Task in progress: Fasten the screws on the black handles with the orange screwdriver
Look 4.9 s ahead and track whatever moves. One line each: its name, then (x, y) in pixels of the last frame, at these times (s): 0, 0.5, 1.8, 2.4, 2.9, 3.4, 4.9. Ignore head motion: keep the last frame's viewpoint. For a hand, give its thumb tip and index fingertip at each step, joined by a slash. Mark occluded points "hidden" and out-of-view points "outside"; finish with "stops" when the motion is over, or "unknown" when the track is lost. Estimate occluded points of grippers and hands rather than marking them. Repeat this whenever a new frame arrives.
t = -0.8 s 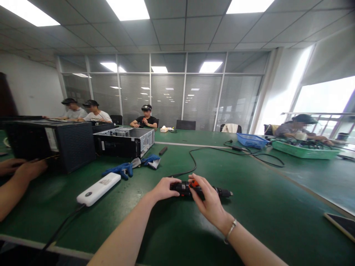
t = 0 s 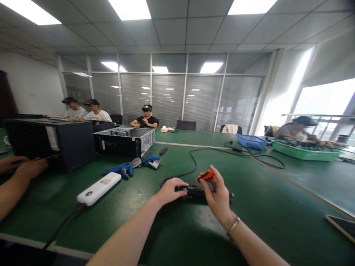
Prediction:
orange-handled screwdriver: (205, 176) (199, 169) (195, 164) (196, 162) (193, 161) (192, 167) (184, 172)
black corded electric screwdriver body: (199, 192) (200, 194) (203, 189) (203, 184) (199, 186) (202, 192) (197, 190)
left hand: (187, 194)/(189, 186) (189, 196)/(192, 187) (190, 191)/(192, 183) (188, 190)/(191, 180) (186, 192)/(189, 183) (189, 191)/(191, 183) (180, 196)/(177, 189)
right hand: (204, 183)/(209, 168) (196, 173)/(199, 158) (196, 169)/(194, 156) (197, 167)/(196, 155) (193, 167)/(190, 155) (193, 167)/(192, 154) (184, 177)/(184, 164)

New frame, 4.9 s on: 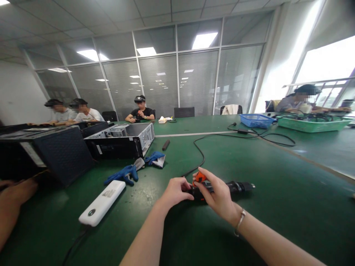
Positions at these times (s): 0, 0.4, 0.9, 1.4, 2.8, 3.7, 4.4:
orange-handled screwdriver: (199, 178) (193, 176) (190, 177) (193, 177) (191, 178) (196, 233) (212, 228)
left hand: (195, 200)/(190, 192) (194, 198)/(191, 191) (193, 191)/(192, 192) (194, 191)/(191, 191) stops
right hand: (200, 184)/(198, 169) (195, 182)/(189, 168) (194, 185)/(189, 170) (195, 184)/(190, 170) (196, 187)/(190, 172) (212, 242)/(196, 234) (228, 193)/(219, 182)

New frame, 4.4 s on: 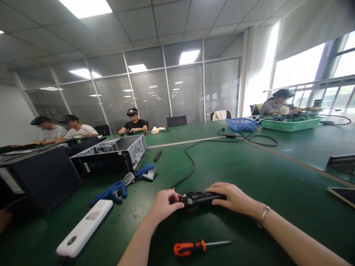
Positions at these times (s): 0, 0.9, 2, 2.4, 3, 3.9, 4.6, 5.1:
black corded electric screwdriver body: (206, 199) (285, 169) (291, 172) stops
black handle cover shell: (204, 196) (284, 167) (289, 169) stops
left hand: (183, 206)/(179, 204) (183, 200)/(183, 199) (179, 196)/(180, 197) stops
right hand: (214, 202)/(206, 191) (287, 173)/(293, 177) outside outside outside outside outside outside

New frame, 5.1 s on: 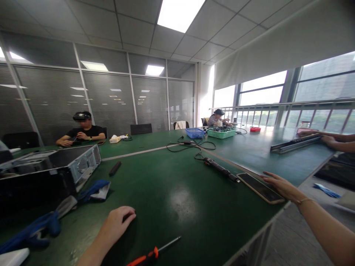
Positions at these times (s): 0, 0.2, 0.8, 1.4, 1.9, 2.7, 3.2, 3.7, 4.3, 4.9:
black handle cover shell: (220, 167) (220, 167) (216, 165) (215, 165) (214, 166) (213, 167) (211, 165) (200, 170) (174, 181) (151, 219)
left hand: (134, 215)/(136, 216) (134, 214)/(137, 216) (135, 214)/(136, 217) (135, 214)/(137, 217) (135, 215)/(136, 218) (135, 216)/(136, 218) (135, 215)/(136, 218) (135, 214)/(136, 218) (134, 214)/(137, 212) (138, 236)/(140, 219)
right hand: (265, 178)/(262, 172) (257, 171)/(257, 167) (218, 170)/(221, 169) (217, 171)/(219, 171) (215, 171)/(218, 171) (214, 170)/(217, 170) (213, 168)/(215, 168) (204, 173)/(205, 171) (180, 185)/(179, 181) (162, 204)/(158, 198)

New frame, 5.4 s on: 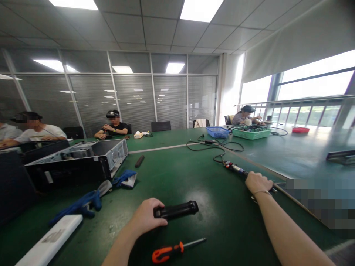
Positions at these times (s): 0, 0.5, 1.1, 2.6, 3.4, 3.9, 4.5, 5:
black corded electric screwdriver body: (247, 176) (194, 181) (181, 193) (174, 193) (170, 194) (171, 193) (173, 197) (174, 197)
black handle cover shell: (177, 211) (179, 210) (175, 206) (172, 190) (168, 192) (170, 190) (171, 195) (173, 194)
left hand: (166, 223)/(165, 210) (169, 223)/(168, 210) (166, 218)/(168, 203) (160, 199)/(162, 187) (157, 201)/(160, 189) (158, 199)/(160, 188) (161, 206)/(163, 192) (158, 208)/(162, 192)
right hand: (247, 177)/(250, 177) (198, 185)/(196, 179) (184, 196)/(180, 186) (182, 195)/(177, 184) (182, 197)/(177, 186) (181, 195)/(176, 185) (184, 202)/(178, 189) (186, 198)/(180, 189)

